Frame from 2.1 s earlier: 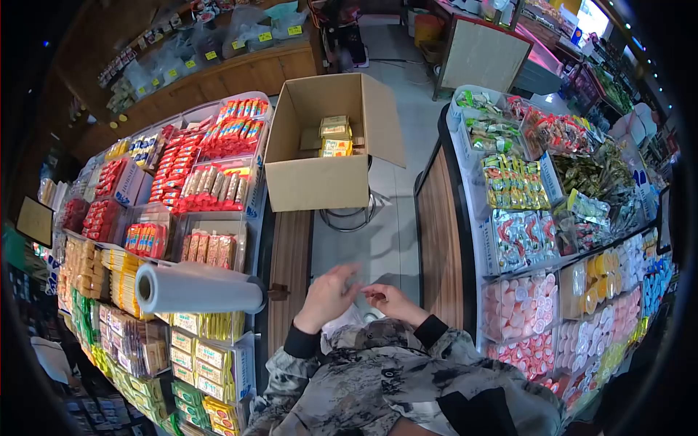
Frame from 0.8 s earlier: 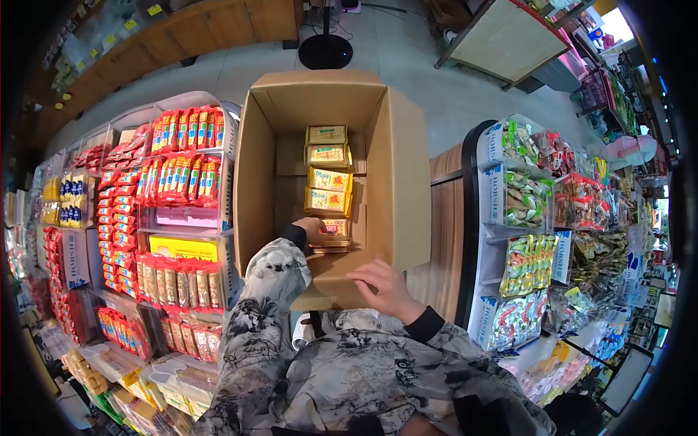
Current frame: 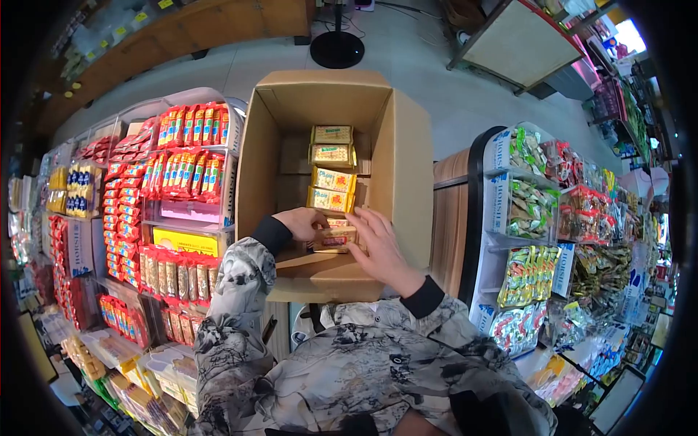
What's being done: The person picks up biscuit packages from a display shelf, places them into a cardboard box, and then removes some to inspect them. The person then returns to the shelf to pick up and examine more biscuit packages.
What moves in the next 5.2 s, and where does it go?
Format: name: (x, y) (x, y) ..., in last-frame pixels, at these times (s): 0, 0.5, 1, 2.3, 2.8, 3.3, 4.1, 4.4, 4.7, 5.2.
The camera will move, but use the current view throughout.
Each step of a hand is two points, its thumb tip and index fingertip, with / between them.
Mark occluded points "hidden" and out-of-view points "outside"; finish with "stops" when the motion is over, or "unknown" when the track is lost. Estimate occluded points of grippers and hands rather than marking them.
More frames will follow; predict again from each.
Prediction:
cracker pack with red label and striped end: (337, 229) (354, 232) (358, 229) (369, 223) (377, 220) (381, 278) (344, 411) (358, 396) (370, 406) (353, 435)
cracker pack with red label and striped end: hidden hidden (331, 231) (321, 212) (314, 243) (353, 302) (327, 403) (340, 405) (343, 423) outside
left hand: (324, 239)/(323, 227) (321, 230)/(319, 222) (337, 237)/(334, 227) (314, 212)/(311, 211) (302, 257)/(303, 251) (338, 320)/(344, 313) (324, 408)/(326, 397) (320, 405)/(327, 393) (327, 411)/(345, 409) (313, 429)/(328, 428)
right hand: (356, 237)/(352, 218) (364, 238)/(360, 222) (373, 235)/(371, 217) (383, 225)/(377, 207) (393, 218)/(380, 205) (402, 266)/(387, 255) (357, 410)/(347, 397) (372, 396)/(363, 380) (371, 400)/(355, 400) (351, 431)/(338, 434)

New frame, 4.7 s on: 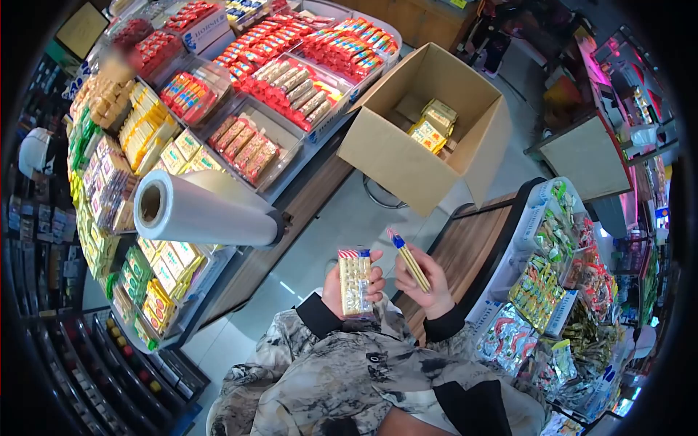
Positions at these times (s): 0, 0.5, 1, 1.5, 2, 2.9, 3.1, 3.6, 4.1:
cracker pack with red label and striped end: (410, 261) (365, 296) (199, 323) (139, 317) (116, 268) (81, 221) (81, 212) (88, 208) (87, 208)
cracker pack with red label and striped end: (356, 282) (314, 304) (193, 323) (131, 312) (109, 270) (86, 250) (86, 255) (86, 260) (88, 261)
left hand: (351, 253)/(380, 252) (308, 277)/(333, 279) (179, 315)/(186, 310) (127, 314)/(128, 305) (109, 275)/(113, 268) (81, 255)/(82, 249) (81, 260)/(83, 255) (81, 264)/(84, 259) (83, 266)/(85, 260)
right hand: (416, 251)/(396, 247) (368, 286)/(345, 289) (198, 323)/(200, 313) (143, 323)/(135, 302) (119, 272)/(119, 253) (85, 234)/(78, 211) (84, 221)/(79, 202) (89, 218)/(87, 199) (89, 219)/(88, 204)

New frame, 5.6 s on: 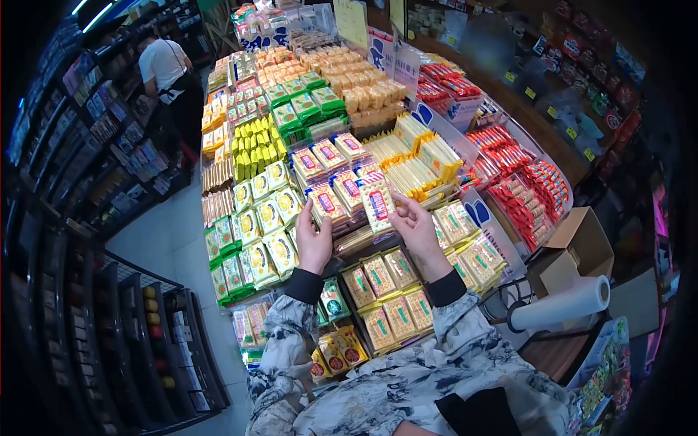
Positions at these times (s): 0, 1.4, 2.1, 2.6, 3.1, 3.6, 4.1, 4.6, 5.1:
cracker pack with red label and striped end: (377, 203) (376, 180) (376, 180) (376, 180) (376, 180) (376, 180) (376, 180) hidden hidden
left hand: (327, 217)/(310, 203) (317, 208)/(306, 198) (323, 207)/(307, 197) (325, 206)/(306, 196) (326, 209)/(307, 196) (355, 314)/(345, 295) (434, 370)/(439, 357) (506, 373)/(509, 362) (582, 351)/(585, 345)
right hand: (389, 217)/(391, 196) (336, 197)/(335, 184) (335, 204)/(337, 194) (337, 203)/(336, 194) (346, 202)/(341, 193) (394, 318)/(387, 312) (423, 371)/(421, 365) (492, 382)/(490, 375) (558, 363)/(558, 356)

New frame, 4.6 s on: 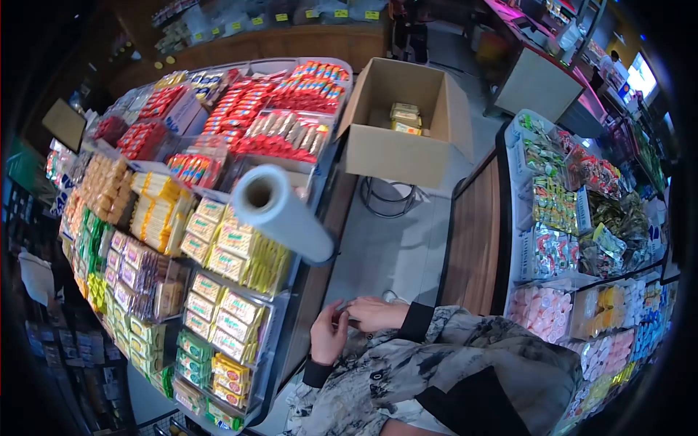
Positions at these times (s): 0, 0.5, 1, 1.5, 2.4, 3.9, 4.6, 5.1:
cracker pack with red label and striped end: hidden hidden (401, 160) (401, 160) (407, 164) (408, 166) (400, 133) (418, 110)
cracker pack with red label and striped end: hidden hidden hidden hidden (407, 167) (408, 169) (399, 131) (416, 106)
cracker pack with red label and striped end: hidden hidden hidden hidden (406, 170) (407, 170) (398, 127) (415, 101)
left hand: (344, 314)/(340, 301) (451, 211)/(452, 200) (400, 103)/(399, 100) (388, 160)/(384, 160) (398, 161)/(397, 161) (398, 168)/(401, 163) (399, 132)/(392, 132) (413, 110)/(409, 109)
right hand: (352, 325)/(347, 319) (440, 239)/(434, 233) (445, 131)/(441, 126) (425, 130)/(420, 127) (425, 132)/(421, 125) (425, 134)/(421, 127) (426, 130)/(421, 125) (436, 108)/(440, 95)

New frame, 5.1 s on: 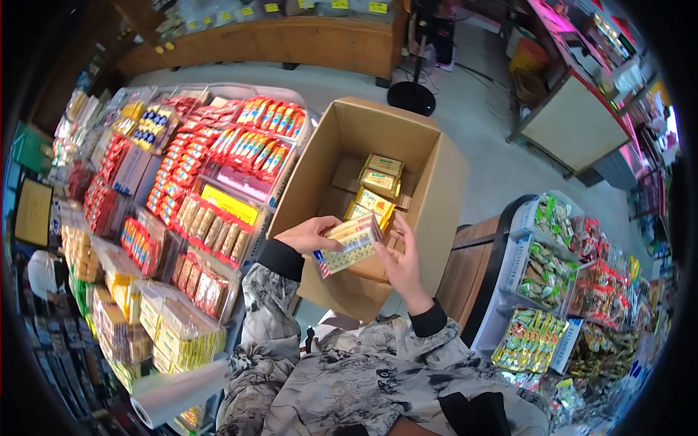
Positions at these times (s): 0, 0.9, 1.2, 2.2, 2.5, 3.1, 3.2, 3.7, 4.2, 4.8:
cracker pack with red label and striped end: (347, 249) (310, 395) (254, 432) (163, 411) (150, 405) (137, 389) (133, 384) (96, 338) (92, 300) (96, 298)
cracker pack with red label and striped end: (348, 238) (299, 392) (248, 435) (174, 421) (156, 413) (140, 397) (136, 392) (128, 384) (132, 386) (136, 386)
cracker pack with red label and striped end: (349, 229) (294, 387) (245, 433) (178, 424) (158, 415) (142, 400) (139, 396) (130, 388) (134, 390) (138, 390)
left hand: (339, 248)/(344, 233) (318, 427)/(281, 383) outside/(224, 426) (166, 421)/(168, 410) (149, 412)/(147, 399) (134, 396)/(134, 383) (131, 392)/(131, 379) (123, 386)/(123, 373) (128, 387)/(128, 374) (131, 386)/(132, 374)
right hand: (379, 247)/(397, 217) (314, 395)/(310, 360) (257, 433)/(251, 414) (165, 420)/(164, 413) (158, 415)/(149, 411) (144, 403)/(135, 396) (140, 399)/(130, 390) (99, 353)/(93, 344) (90, 312)/(88, 302) (96, 314)/(92, 301)

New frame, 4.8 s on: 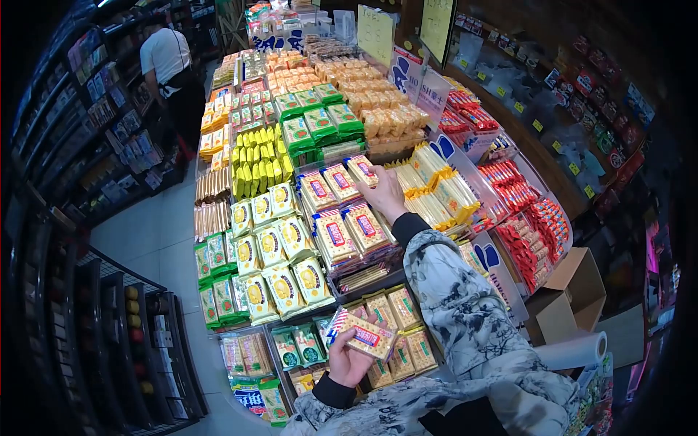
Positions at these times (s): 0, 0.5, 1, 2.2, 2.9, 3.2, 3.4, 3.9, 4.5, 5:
cracker pack with red label and striped end: (363, 336) (363, 336) (365, 336) (347, 315) (337, 176) stops
cracker pack with red label and striped end: (360, 343) (360, 343) (362, 343) (333, 328) (343, 332) (343, 335) (343, 336) stops
left hand: (354, 331)/(362, 312) (354, 330)/(363, 313) (357, 331)/(365, 314) (312, 317)/(330, 298) (322, 324)/(338, 307) (325, 326)/(339, 310) stops
right hand: (359, 185)/(372, 169) (359, 183)/(370, 167) (358, 180)/(371, 166) (360, 340)/(358, 314) (335, 189)/(346, 174) (336, 189)/(347, 177) (337, 191)/(348, 178) (336, 194)/(348, 179) (362, 171)/(367, 162) (363, 172)/(367, 163)

